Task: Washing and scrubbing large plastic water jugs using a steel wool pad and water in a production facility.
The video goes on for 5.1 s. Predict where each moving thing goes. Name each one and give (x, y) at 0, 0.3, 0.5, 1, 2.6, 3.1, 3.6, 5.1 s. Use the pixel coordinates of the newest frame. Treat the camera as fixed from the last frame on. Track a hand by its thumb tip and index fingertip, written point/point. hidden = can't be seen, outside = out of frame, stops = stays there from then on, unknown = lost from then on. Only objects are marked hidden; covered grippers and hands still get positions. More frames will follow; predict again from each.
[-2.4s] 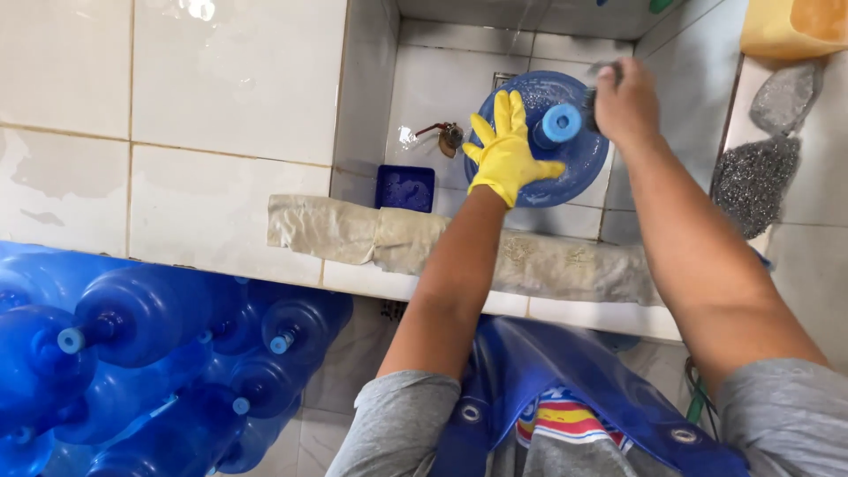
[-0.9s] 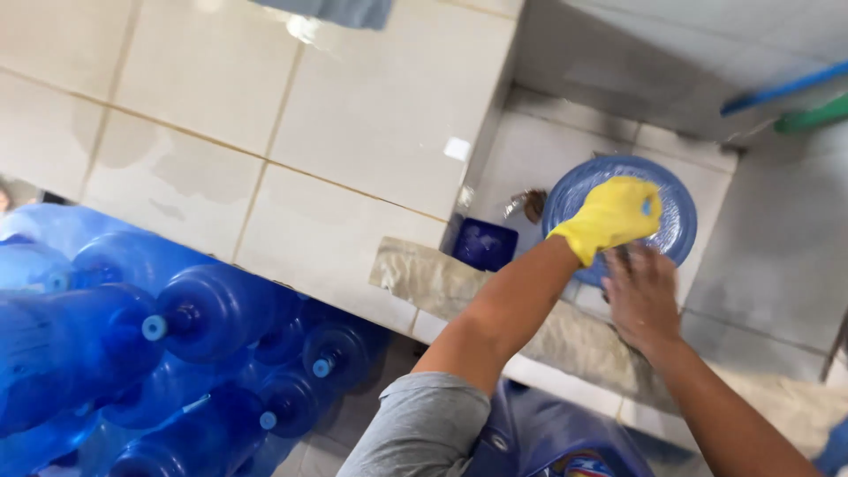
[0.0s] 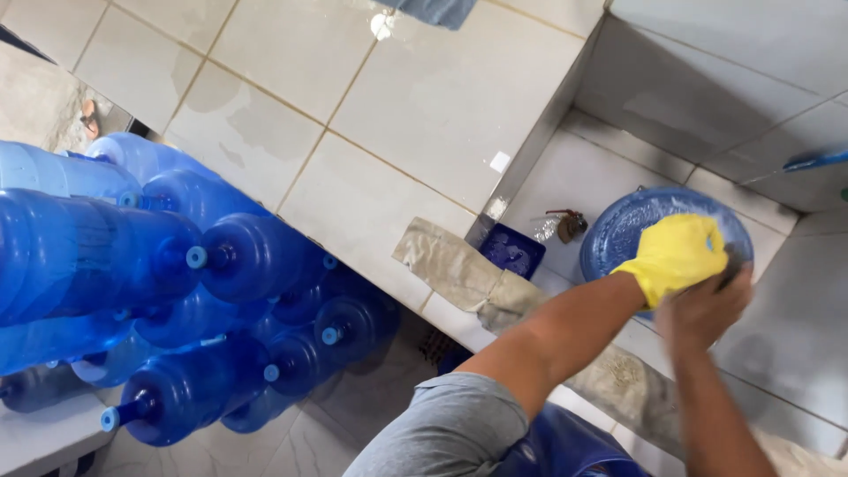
large blue plastic water jug: (662, 245) (670, 251) (657, 251) (645, 250) (603, 255) (640, 207) (673, 235) (634, 286)
small dark scouring pad: (730, 268) (642, 210) (592, 268) (503, 250) stops
left hand: (710, 251)/(711, 254) (749, 267)/(748, 270) (737, 273)/(738, 274) (692, 259)/(698, 254) (527, 250)/(514, 234) (548, 200)/(526, 182) (601, 230)/(585, 199) (600, 248)/(587, 219)
right hand: (705, 259)/(716, 253) (623, 227)/(620, 215) (578, 286)/(573, 279) (529, 276)/(528, 269) outside unknown

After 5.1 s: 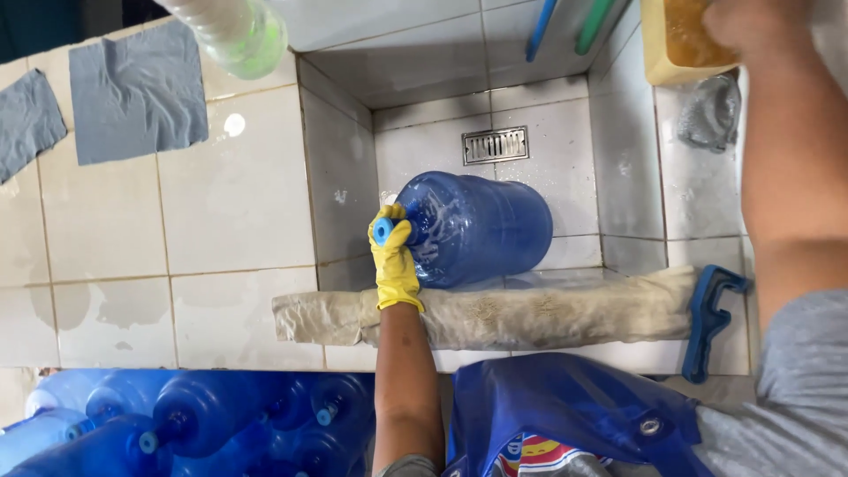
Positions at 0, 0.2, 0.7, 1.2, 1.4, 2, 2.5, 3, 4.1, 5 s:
large blue plastic water jug: (470, 229) (474, 221) (501, 221) (507, 219) (517, 220) (528, 222) stops
large steel wool pad: hidden (731, 30) (676, 179) (698, 186) (698, 190) (678, 216) stops
yellow plastic tub: (689, 37) (689, 37) (689, 37) (689, 37) (689, 37) (718, 10) (701, 19) (578, 117) (293, 241) (330, 202)
left hand: (412, 224)/(388, 209) (409, 216)/(387, 203) (501, 233)/(477, 207) (526, 234)/(503, 203) (540, 237)/(517, 203) (490, 229)/(475, 201) (457, 207)/(445, 187) (552, 155)/(515, 138) (332, 224)/(345, 188) (378, 195)/(374, 178)
right hand: (738, 69)/(738, 21) (738, 70)/(732, 31) (674, 203)/(680, 162) (691, 218)/(693, 180) (671, 229)/(689, 184) (704, 34)/(664, 61) (681, 95)/(671, 76) (613, 153)/(606, 158) outside (377, 171)/(371, 149)

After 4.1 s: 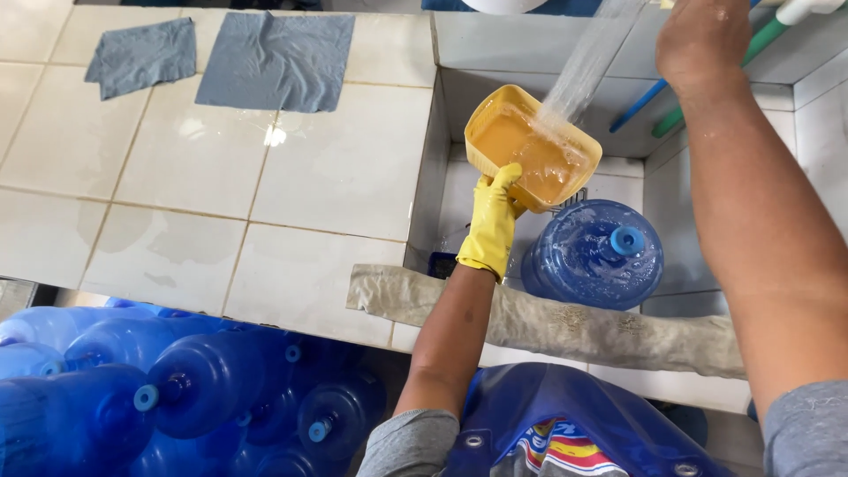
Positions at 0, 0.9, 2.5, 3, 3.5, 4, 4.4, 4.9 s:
yellow plastic tub: (533, 148) (522, 161) (525, 160) (534, 158) (532, 158) (553, 163) (587, 168) (653, 162)
left hand: (517, 168)/(508, 155) (521, 174)/(503, 168) (526, 178)/(511, 172) (518, 179)/(509, 169) (516, 180)/(509, 167) (538, 186)/(530, 176) (569, 192)/(559, 178) (630, 177)/(630, 165)
right hand: (684, 14)/(701, 10) (523, 156)/(513, 141) (530, 154)/(538, 151) (637, 59)/(651, 41) unknown

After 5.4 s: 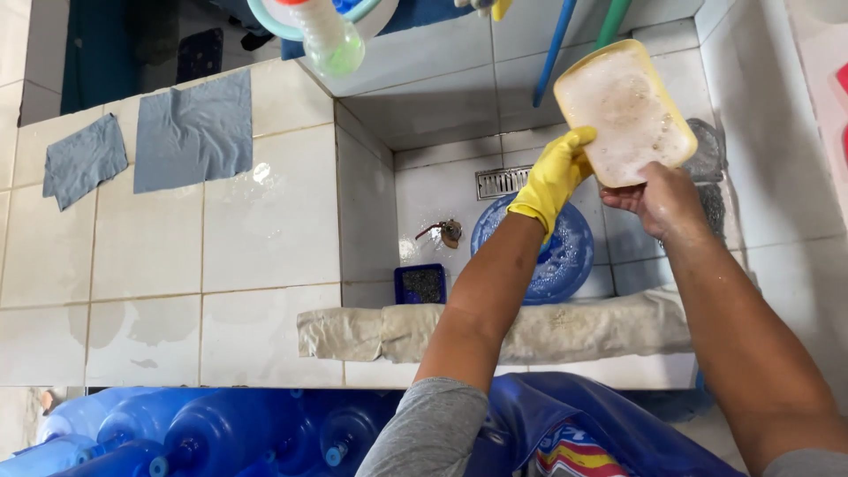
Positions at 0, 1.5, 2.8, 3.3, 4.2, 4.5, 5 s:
large blue plastic water jug: (543, 252) (543, 252) (543, 252) (543, 252) (527, 239) (516, 235) (482, 238)
large steel wool pad: (710, 209) (710, 209) (710, 209) (710, 209) (710, 209) (710, 209) (687, 225)
yellow plastic tub: (624, 114) (683, 53) (648, 82) (648, 82) (648, 82) (648, 82) hidden
left hand: (593, 132)/(598, 128) (442, 251)/(430, 245) (420, 298)/(407, 273) (491, 289)/(471, 246) (529, 229)/(516, 209) (442, 221)/(422, 206) (407, 244)/(397, 230)
right hand: (636, 175)/(620, 164) (684, 112)/(675, 107) (467, 176)/(482, 129) (621, 262)/(638, 242) (606, 313)/(610, 292) (614, 312)/(615, 283) (679, 274)/(698, 250)

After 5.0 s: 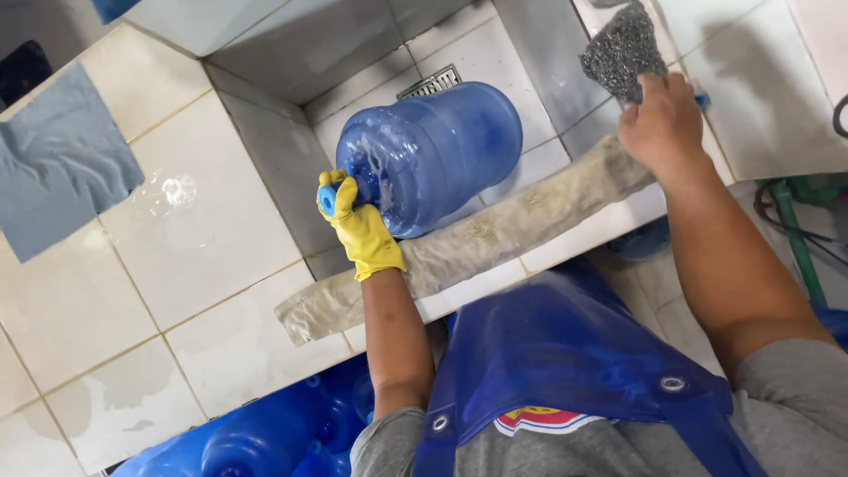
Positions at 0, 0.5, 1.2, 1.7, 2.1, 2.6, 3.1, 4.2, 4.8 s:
large blue plastic water jug: (427, 156) (453, 156) (459, 149) (456, 152) (449, 152) (444, 151) (445, 148) (452, 149) (444, 163)
large steel wool pad: (623, 53) (654, 30) (522, 73) (441, 99) (422, 135) (470, 91) (463, 112) hidden hidden
left hand: (349, 185)/(332, 176) (388, 164)/(368, 157) (405, 156)/(375, 144) (394, 154)/(378, 150) (366, 145)/(359, 156) (360, 150)/(353, 157) (355, 129)/(355, 138) (368, 136)/(362, 138) (349, 158)/(343, 160)
right hand: (630, 107)/(640, 76) (656, 51)/(668, 34) outside (444, 119)/(440, 114) (421, 153)/(409, 121) (456, 110)/(458, 117) (452, 117)/(454, 108) (386, 139)/(383, 126) (430, 141)/(429, 129)

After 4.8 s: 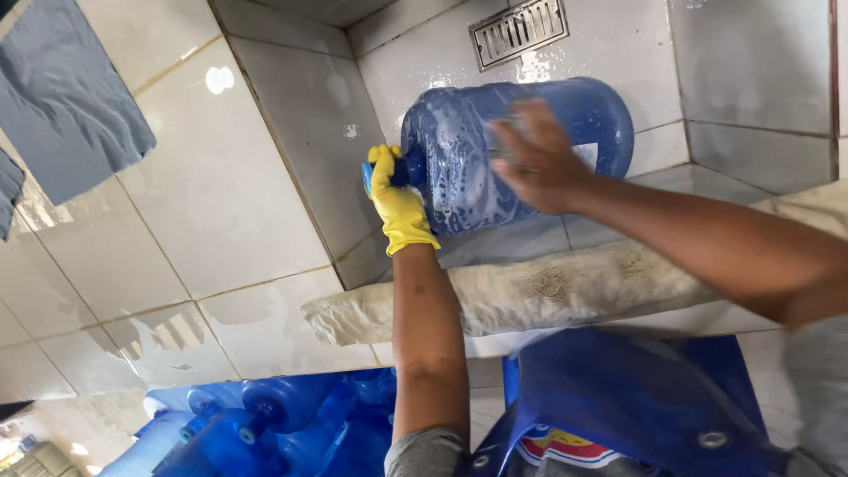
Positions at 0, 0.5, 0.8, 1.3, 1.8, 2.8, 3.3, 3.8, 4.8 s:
large steel wool pad: hidden (482, 77) (476, 91) (469, 112) (568, 111) (466, 135) (531, 96) (562, 79) (499, 95)
left hand: (387, 150)/(379, 149) (414, 140)/(403, 138) (424, 134)/(409, 127) (399, 154)/(397, 157) (388, 155)/(383, 149) (391, 150)/(389, 163) (395, 152)/(388, 153) (388, 148)/(387, 155) (392, 150)/(388, 147)
right hand: (497, 145)/(498, 118) (463, 123)/(466, 122) (443, 121)/(447, 117) (469, 132)/(472, 119) (540, 137)/(542, 123) (462, 154)/(453, 138) (504, 110)/(504, 91) (543, 100)/(542, 101) (491, 115)/(491, 96)

